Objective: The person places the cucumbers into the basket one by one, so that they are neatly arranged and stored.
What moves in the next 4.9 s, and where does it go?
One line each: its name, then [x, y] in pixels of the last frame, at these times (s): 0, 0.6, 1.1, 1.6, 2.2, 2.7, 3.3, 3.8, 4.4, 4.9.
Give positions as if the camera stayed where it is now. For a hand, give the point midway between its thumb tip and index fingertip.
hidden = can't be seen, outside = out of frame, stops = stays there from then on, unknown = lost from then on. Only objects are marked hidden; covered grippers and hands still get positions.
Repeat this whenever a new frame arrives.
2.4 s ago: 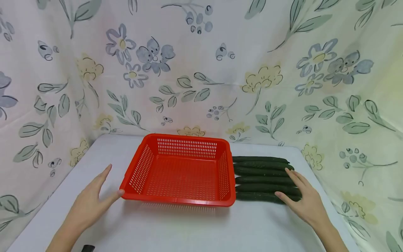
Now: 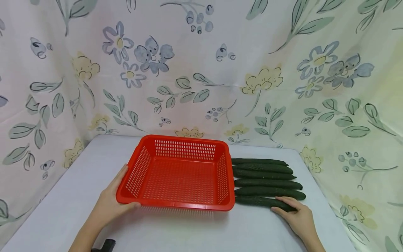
dark green cucumber: [266, 202] [279, 193] [276, 189] [248, 167] [218, 148] [194, 133] [177, 135] [175, 150] [180, 161] [180, 161]
right hand: [275, 204] [289, 196] [286, 191] [258, 170] [229, 150] [205, 135] [187, 138] [183, 151] [185, 162] [185, 161]

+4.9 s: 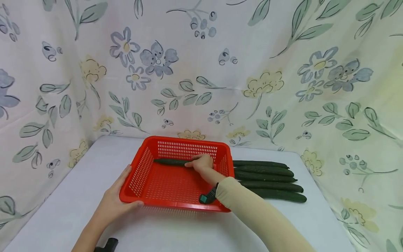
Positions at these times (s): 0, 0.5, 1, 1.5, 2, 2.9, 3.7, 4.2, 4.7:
right hand: [187, 162] [185, 158] [179, 150] [193, 152] [229, 165] [276, 191] [272, 197] [273, 197] [275, 193]

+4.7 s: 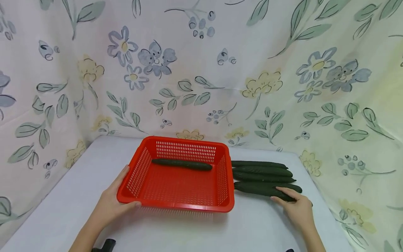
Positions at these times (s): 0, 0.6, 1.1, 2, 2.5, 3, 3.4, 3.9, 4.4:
dark green cucumber: [273, 191] [273, 186] [263, 171] [215, 140] [191, 135] [188, 139] [185, 145] [184, 162] [182, 165]
right hand: [274, 193] [279, 189] [265, 173] [218, 141] [194, 135] [189, 138] [186, 145] [185, 162] [183, 165]

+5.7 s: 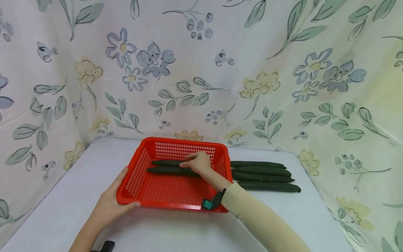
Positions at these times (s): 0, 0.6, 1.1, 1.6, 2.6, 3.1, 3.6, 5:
right hand: [181, 162] [187, 155] [212, 170] [228, 178] [273, 184] [269, 188] [269, 190] [271, 187]

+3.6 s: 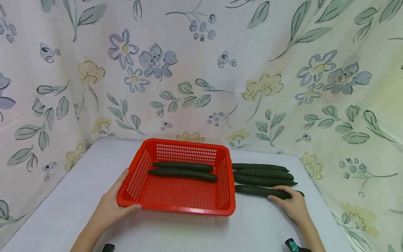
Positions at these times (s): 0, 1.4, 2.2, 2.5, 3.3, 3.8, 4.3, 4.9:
dark green cucumber: [269, 193] [270, 188] [282, 174] [279, 174] [271, 166] [235, 152] [206, 139] [187, 140]
right hand: [271, 193] [273, 190] [293, 179] [291, 179] [283, 170] [245, 154] [215, 139] [193, 139]

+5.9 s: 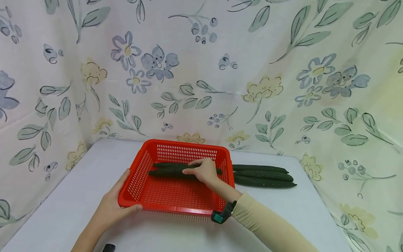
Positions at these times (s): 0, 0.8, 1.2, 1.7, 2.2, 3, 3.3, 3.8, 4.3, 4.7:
dark green cucumber: [185, 172] [183, 183] stops
right hand: [185, 169] [183, 184] [182, 176] [184, 162] [221, 164] [237, 174] [251, 175] [269, 181] [265, 185] [264, 186]

